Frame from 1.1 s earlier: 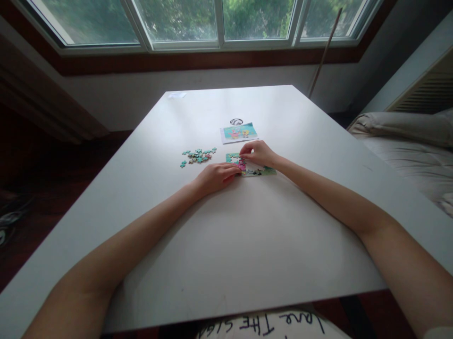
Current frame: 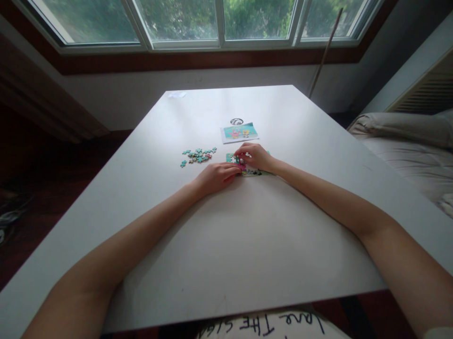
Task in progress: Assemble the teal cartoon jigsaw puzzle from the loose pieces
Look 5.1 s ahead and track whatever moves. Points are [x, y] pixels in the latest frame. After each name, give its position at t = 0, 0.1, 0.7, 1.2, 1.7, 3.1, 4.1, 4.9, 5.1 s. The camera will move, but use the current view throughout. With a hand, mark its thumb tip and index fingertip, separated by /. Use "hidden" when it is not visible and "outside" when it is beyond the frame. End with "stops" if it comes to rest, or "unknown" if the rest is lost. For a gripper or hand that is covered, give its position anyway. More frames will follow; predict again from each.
left hand: [234, 174]/[243, 173] [234, 174]/[243, 173] [234, 174]/[242, 173] [235, 174]/[243, 173] [234, 174]/[243, 173] [207, 157]/[210, 148] [215, 159]/[220, 152] [219, 156]/[218, 150] [222, 156]/[219, 149]

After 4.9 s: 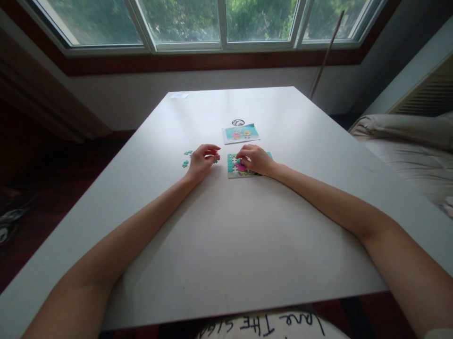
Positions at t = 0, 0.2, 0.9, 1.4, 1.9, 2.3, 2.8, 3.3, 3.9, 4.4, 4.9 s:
pink patterned jigsaw piece: [215, 159] [221, 162] [232, 160] [232, 157] [232, 159] [231, 160] [241, 157] [249, 162] [253, 168] [252, 167] [251, 164]
left hand: [221, 156]/[219, 151] [224, 156]/[220, 150] [232, 163]/[229, 158] [232, 162]/[227, 158] [231, 159]/[229, 158] [231, 159]/[230, 160] [233, 161]/[232, 161] [242, 188]/[248, 188] stops
right hand: [242, 158]/[236, 161] [236, 159]/[233, 161] [231, 157]/[233, 159] [234, 159]/[236, 159] [231, 166]/[234, 168] [229, 161]/[234, 163] [238, 155]/[239, 154] [246, 161]/[247, 159] [253, 167]/[251, 166] [251, 168]/[251, 167] [251, 163]/[250, 161]

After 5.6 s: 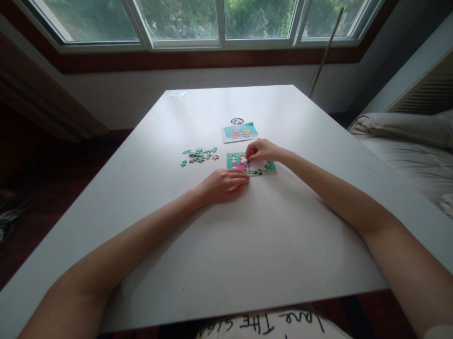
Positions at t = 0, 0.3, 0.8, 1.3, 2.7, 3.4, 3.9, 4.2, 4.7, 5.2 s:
yellow and teal jigsaw piece: hidden hidden hidden hidden hidden [209, 158] [219, 156] [230, 159] [232, 156] [252, 156]
left hand: [241, 186]/[249, 186] [241, 186]/[250, 185] [241, 186]/[250, 185] [241, 186]/[249, 186] [197, 160]/[205, 149] [206, 157]/[209, 149] [221, 155]/[218, 148] [231, 163]/[230, 152] [228, 159]/[227, 150] [219, 161]/[224, 159]
right hand: [250, 159]/[247, 159] [247, 163]/[246, 160] [248, 166]/[245, 163] [249, 162]/[247, 162] [248, 162]/[247, 163] [249, 162]/[247, 163] [247, 161]/[246, 162] [234, 162]/[234, 161] [238, 156]/[239, 157] [253, 154]/[255, 153]

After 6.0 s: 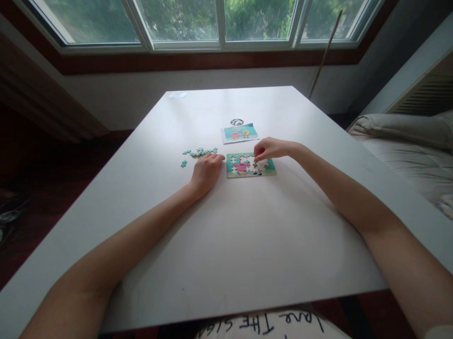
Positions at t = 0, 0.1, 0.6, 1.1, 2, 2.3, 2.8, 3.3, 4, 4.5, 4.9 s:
yellow and teal jigsaw piece: [256, 164] [256, 164] [253, 160] [256, 163] [238, 166] [241, 170] [241, 172] [244, 173] [260, 167] stops
left hand: [219, 162]/[224, 162] [220, 162]/[224, 163] [218, 163]/[224, 162] [218, 160]/[225, 157] [232, 171]/[236, 172] [235, 173]/[236, 174] [236, 174]/[236, 175] [238, 176]/[240, 176] [238, 182]/[243, 182] stops
right hand: [256, 161]/[259, 161] [256, 161]/[258, 161] [255, 159]/[258, 157] [256, 161]/[255, 159] [242, 164]/[239, 164] [240, 171]/[243, 170] [242, 172]/[244, 170] [245, 175]/[247, 172] [258, 168]/[263, 166] stops

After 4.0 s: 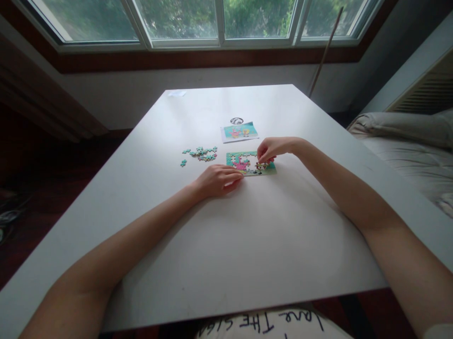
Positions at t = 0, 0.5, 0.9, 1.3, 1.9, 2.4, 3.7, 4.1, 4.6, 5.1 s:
left hand: [238, 181]/[243, 181] [239, 181]/[244, 181] [238, 182]/[243, 181] [238, 182]/[243, 181] [238, 182]/[242, 181] [238, 181]/[242, 181] [238, 181]/[242, 181] [239, 183]/[243, 182] [248, 193]/[258, 186] [247, 192]/[257, 187]
right hand: [258, 167]/[263, 165] [257, 169]/[262, 165] [257, 169]/[263, 166] [255, 167]/[260, 162] [256, 163]/[257, 159] [256, 164]/[255, 160] [259, 161]/[257, 159] [258, 162]/[256, 160] [257, 168]/[260, 166] [258, 171]/[260, 167]

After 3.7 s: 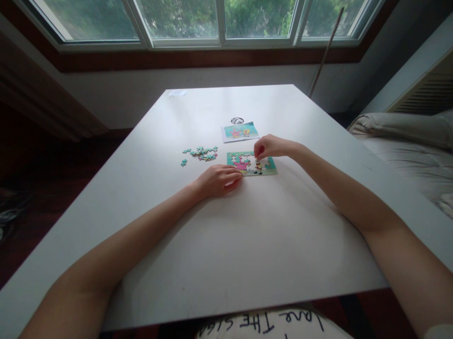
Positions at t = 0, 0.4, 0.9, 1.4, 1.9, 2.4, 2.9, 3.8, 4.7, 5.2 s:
left hand: [238, 181]/[242, 181] [239, 183]/[243, 182] [248, 193]/[258, 186] [247, 192]/[257, 187] [246, 191]/[256, 188] stops
right hand: [259, 161]/[257, 159] [258, 162]/[256, 160] [257, 168]/[260, 166] [258, 171]/[260, 167] [259, 169]/[258, 167] [259, 143]/[269, 148] [269, 157]/[279, 162] stops

